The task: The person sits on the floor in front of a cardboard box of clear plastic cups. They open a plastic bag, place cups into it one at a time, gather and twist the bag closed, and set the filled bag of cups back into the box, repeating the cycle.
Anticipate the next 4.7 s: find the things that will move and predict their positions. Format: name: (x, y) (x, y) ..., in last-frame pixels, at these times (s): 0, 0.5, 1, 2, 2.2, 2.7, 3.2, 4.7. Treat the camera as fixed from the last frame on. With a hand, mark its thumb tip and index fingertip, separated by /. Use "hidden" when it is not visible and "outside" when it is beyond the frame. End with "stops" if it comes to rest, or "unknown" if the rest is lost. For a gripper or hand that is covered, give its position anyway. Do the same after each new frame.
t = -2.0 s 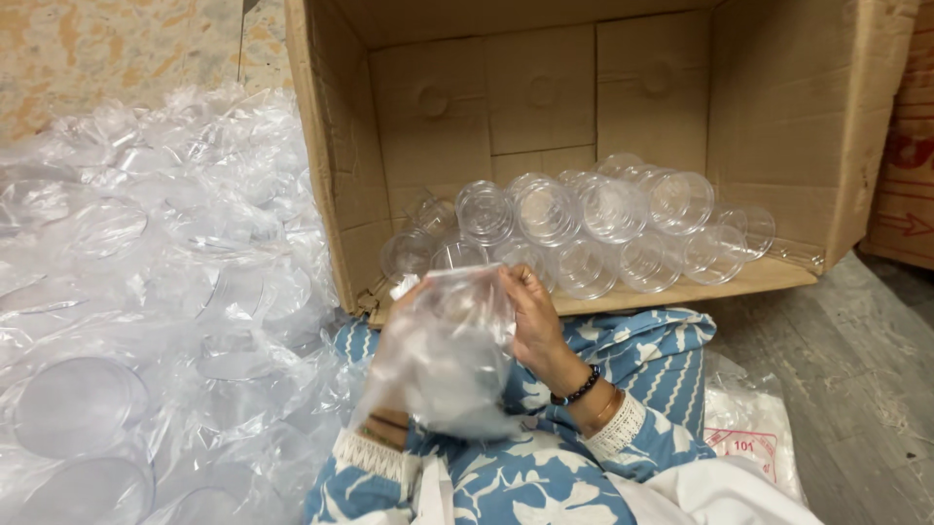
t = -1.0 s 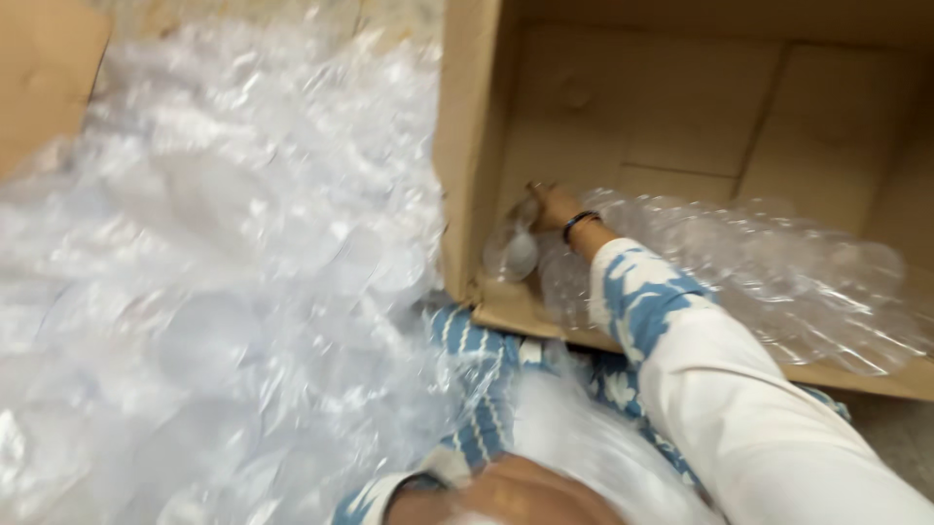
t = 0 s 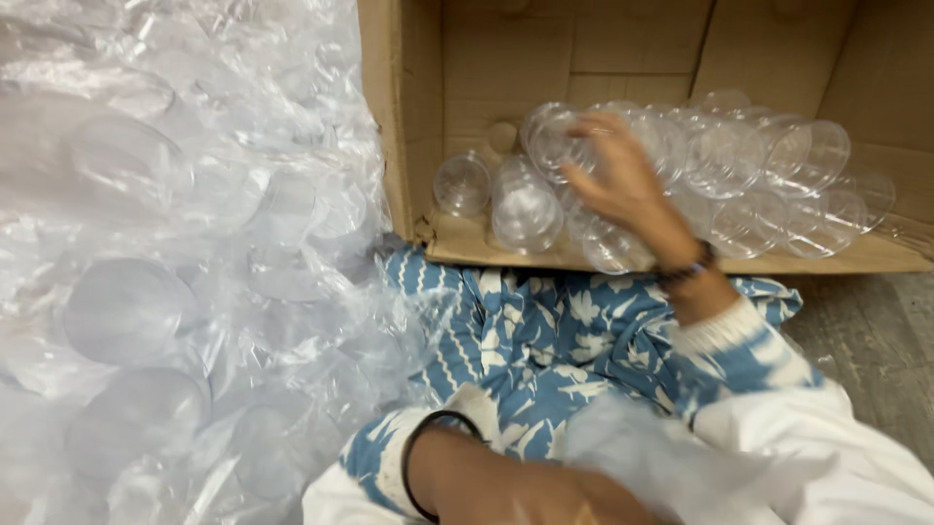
bunch of clear plastic bags: hidden (484, 320) (489, 328) (484, 349) (483, 344) (487, 346) (481, 354) (574, 393)
clear plastic cup: (461, 185) (459, 184) (471, 192) (460, 179) (456, 184) (466, 119) (743, 240) hidden
right hand: (570, 171)/(574, 139) (453, 195)/(443, 161) (459, 201)/(438, 175) (436, 168)/(437, 145) (451, 188)/(437, 157) (461, 144)/(451, 78) (748, 239)/(770, 225) (644, 322)/(636, 330)

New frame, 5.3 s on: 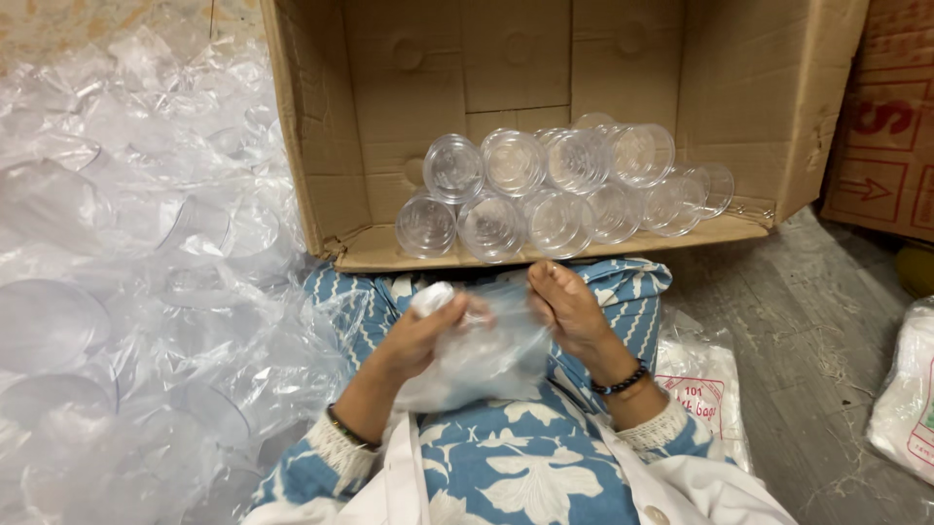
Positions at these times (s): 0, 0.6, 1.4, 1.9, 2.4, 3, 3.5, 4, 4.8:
bunch of clear plastic bags: (455, 365) (458, 312) (443, 350) (303, 364) (41, 389) (405, 319) (429, 343) (419, 374) (459, 339)
clear plastic bag: (493, 343) (536, 251) (400, 295) hidden hidden hidden hidden hidden hidden
clear plastic cup: hidden (491, 228) (409, 300) hidden hidden hidden hidden hidden hidden
clear plastic bag: hidden hidden hidden hidden hidden hidden (450, 311) (479, 342) (483, 299)
left hand: (456, 302)/(469, 310) (454, 218)/(456, 224) (302, 236)/(315, 243) unknown
right hand: (538, 272)/(535, 283) (556, 228)/(536, 216) (495, 247)/(489, 239) unknown

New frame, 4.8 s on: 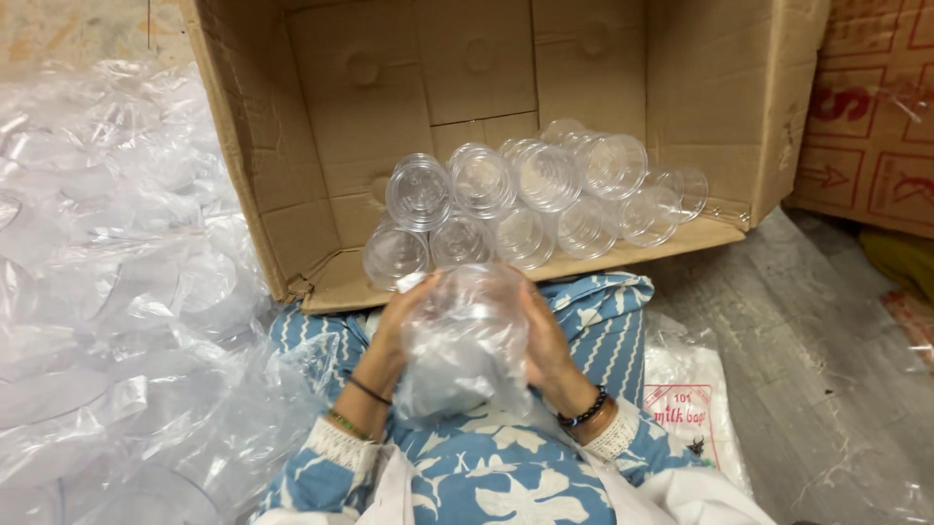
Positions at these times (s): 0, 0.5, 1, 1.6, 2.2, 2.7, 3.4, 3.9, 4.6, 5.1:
bunch of clear plastic bags: (445, 382) (411, 423) (416, 407) (423, 383) (425, 384) (432, 409) (387, 355) (392, 376) outside (85, 508)
clear plastic bag: (467, 338) (465, 445) hidden hidden hidden hidden hidden hidden hidden hidden
clear plastic cup: (474, 306) (473, 449) hidden hidden hidden hidden hidden hidden hidden hidden
clear plastic bag: hidden hidden hidden hidden (443, 355) (458, 378) (373, 272) (368, 297) outside hidden
clear plastic cup: hidden hidden hidden hidden hidden (393, 269) (394, 260) (408, 293) outside hidden
left hand: (435, 281)/(448, 278) (378, 338)/(390, 345) outside (408, 328)/(404, 308) (432, 326)/(418, 346) (430, 334)/(445, 345) (370, 238)/(368, 241) (381, 278)/(386, 277) outside outside
right hand: (525, 284)/(496, 265) (448, 327)/(427, 337) (477, 341)/(470, 334) (454, 316)/(453, 306) (464, 334)/(465, 339) (486, 310)/(483, 320) (432, 264)/(429, 251) (447, 273)/(447, 274) (440, 333)/(437, 330) (335, 447)/(308, 347)

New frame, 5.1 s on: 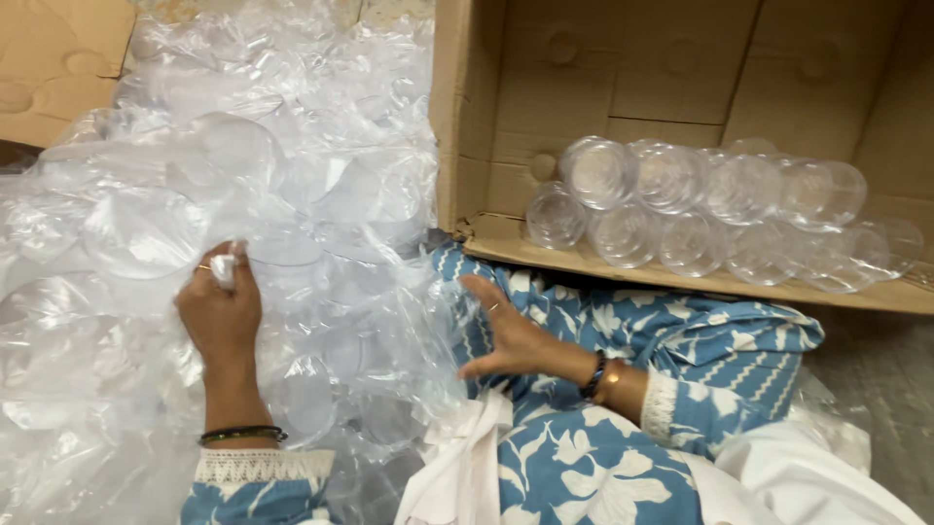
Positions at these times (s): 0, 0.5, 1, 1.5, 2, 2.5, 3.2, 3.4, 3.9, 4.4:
bunch of clear plastic bags: (270, 350) (247, 337) (201, 351) (345, 374) (557, 353) (572, 370) (534, 335) (545, 328) (525, 362) (279, 382)
clear plastic bag: hidden hidden hidden hidden (584, 341) (600, 356) (585, 280) (571, 258) (562, 326) hidden
clear plastic cup: hidden hidden hidden hidden hidden hidden hidden (600, 244) (575, 314) hidden
left hand: (242, 246)/(234, 249) (213, 251)/(208, 250) (145, 257)/(146, 253) (334, 280)/(360, 279) (590, 299)/(588, 284) (601, 308)/(597, 315) (569, 231)/(573, 228) (575, 234)/(580, 231) (554, 286)/(561, 283) (207, 334)/(203, 342)
right hand: (464, 377)/(465, 281) (371, 365)/(333, 295) (295, 352)/(271, 288) (523, 299)/(515, 279) (642, 309)/(642, 296) (646, 309)/(633, 316) (645, 241)/(650, 245) (646, 241)/(646, 245) (635, 281)/(630, 287) (563, 218)/(575, 154)

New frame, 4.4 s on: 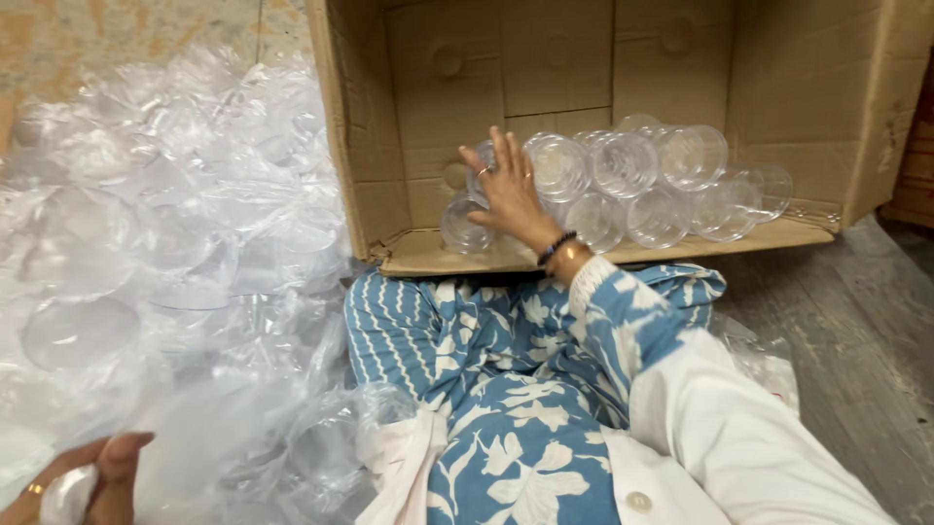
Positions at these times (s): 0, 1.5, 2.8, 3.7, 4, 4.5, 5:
bunch of clear plastic bags: (204, 445) (486, 346) (495, 360) (415, 362) (434, 331) (484, 376) (459, 353)
clear plastic bag: hidden (507, 318) (520, 330) (500, 301) (518, 378) (513, 355) (501, 306)
left hand: (105, 412)/(106, 421) (497, 278)/(496, 288) (505, 300)/(508, 304) (437, 227)/(440, 235) (572, 310)/(572, 295) (504, 288)/(511, 301) (466, 263)/(468, 259)
right hand: (472, 214)/(464, 149) (533, 280)/(526, 285) (545, 283)/(541, 292) (582, 259)/(582, 263) (559, 277)/(560, 274) (570, 326)/(565, 326) (576, 263)/(575, 256)

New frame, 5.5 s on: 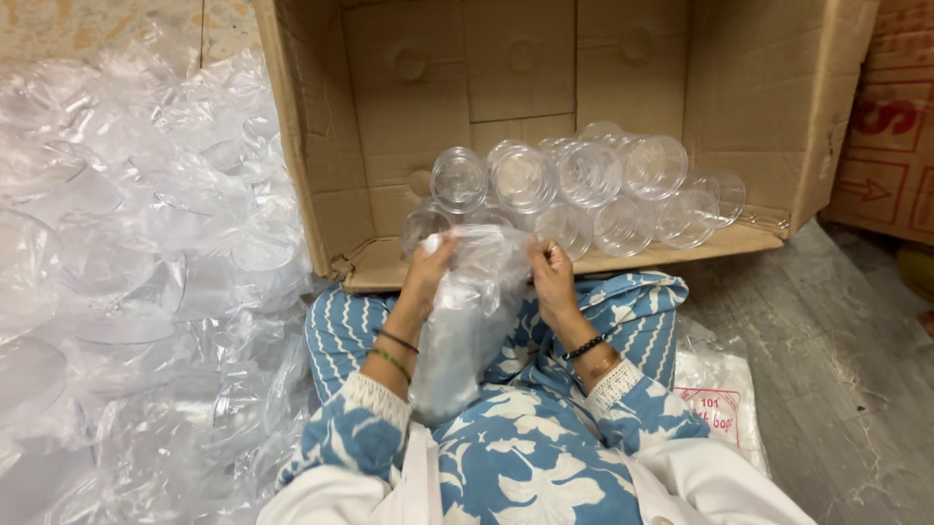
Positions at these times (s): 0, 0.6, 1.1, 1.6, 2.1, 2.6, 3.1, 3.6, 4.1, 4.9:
bunch of clear plastic bags: (450, 357) (258, 422) (118, 497) (448, 362) (439, 398) (415, 375) (450, 347) (373, 418) (392, 390) (431, 336)
clear plastic bag: hidden hidden hidden hidden (468, 367) (465, 314) (436, 244) (400, 391) hidden hidden
clear plastic cup: hidden hidden hidden hidden hidden (496, 234) (491, 249) (417, 407) hidden hidden
left hand: (452, 235)/(458, 242) (145, 392)/(153, 391) (36, 423)/(45, 403) (452, 291)/(448, 257) (460, 308)/(468, 327) (438, 267)/(440, 266) (465, 233)/(466, 236) (341, 318)/(347, 314) outside (409, 246)/(429, 234)
right hand: (531, 245)/(524, 254) (465, 259)/(470, 228) (482, 260)/(488, 195) (484, 293)/(473, 272) (508, 286)/(500, 297) (538, 263)/(537, 251) (531, 236)/(532, 250) (451, 314)/(435, 310) (429, 250)/(392, 238) (480, 251)/(474, 224)

